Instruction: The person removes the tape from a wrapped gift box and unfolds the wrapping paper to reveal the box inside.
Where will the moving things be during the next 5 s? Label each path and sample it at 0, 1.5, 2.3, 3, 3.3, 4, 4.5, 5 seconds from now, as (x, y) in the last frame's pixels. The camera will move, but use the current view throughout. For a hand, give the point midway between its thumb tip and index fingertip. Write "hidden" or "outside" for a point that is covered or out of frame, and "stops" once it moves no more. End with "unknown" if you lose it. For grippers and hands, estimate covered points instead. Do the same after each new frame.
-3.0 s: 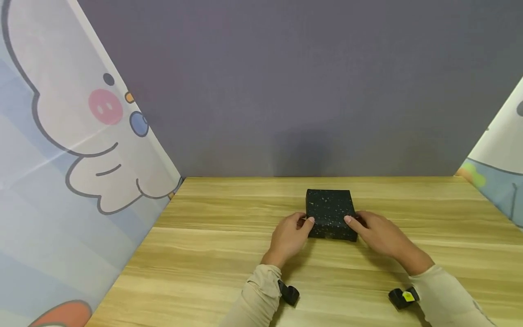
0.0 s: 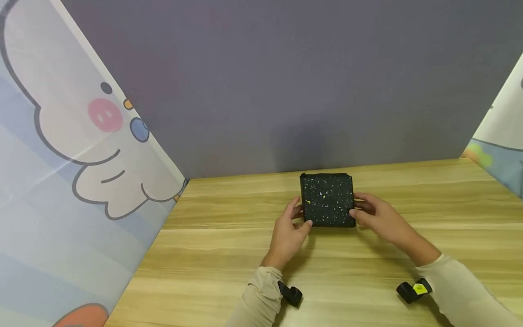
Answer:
gift box wrapped in black speckled paper: (328, 200) (325, 210) (330, 213) stops
left hand: (307, 210) (302, 205) (310, 214) (315, 221) stops
right hand: (354, 203) (358, 207) (353, 208) (353, 215) (354, 216) (353, 217) (356, 214) (356, 211)

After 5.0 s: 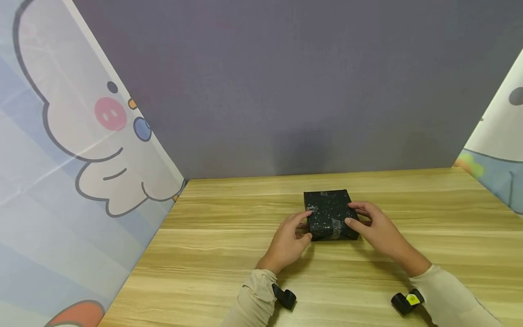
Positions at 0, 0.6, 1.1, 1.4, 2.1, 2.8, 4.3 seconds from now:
left hand: (313, 226) (314, 218) (315, 216) (317, 214) (317, 213) (314, 213) (310, 216)

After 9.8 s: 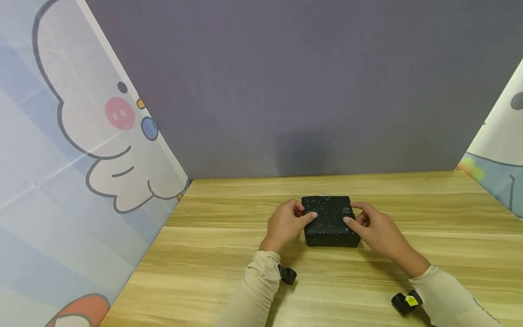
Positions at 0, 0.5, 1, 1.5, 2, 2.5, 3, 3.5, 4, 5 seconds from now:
left hand: (311, 216) (309, 215) (309, 215) (309, 215) (310, 212) (314, 213) (309, 215) (305, 215) (303, 216) (297, 215)

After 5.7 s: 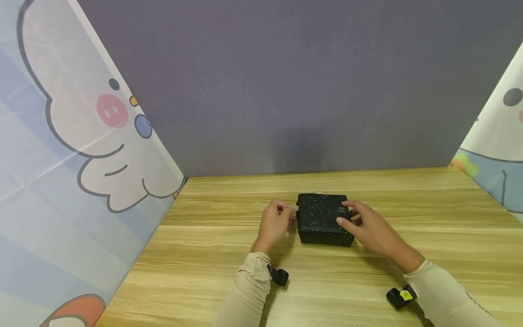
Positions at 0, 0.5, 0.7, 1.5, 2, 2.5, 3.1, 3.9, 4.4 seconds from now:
left hand: (290, 212) (290, 211) (291, 210) (307, 211) (310, 214) (313, 218) (317, 221) stops

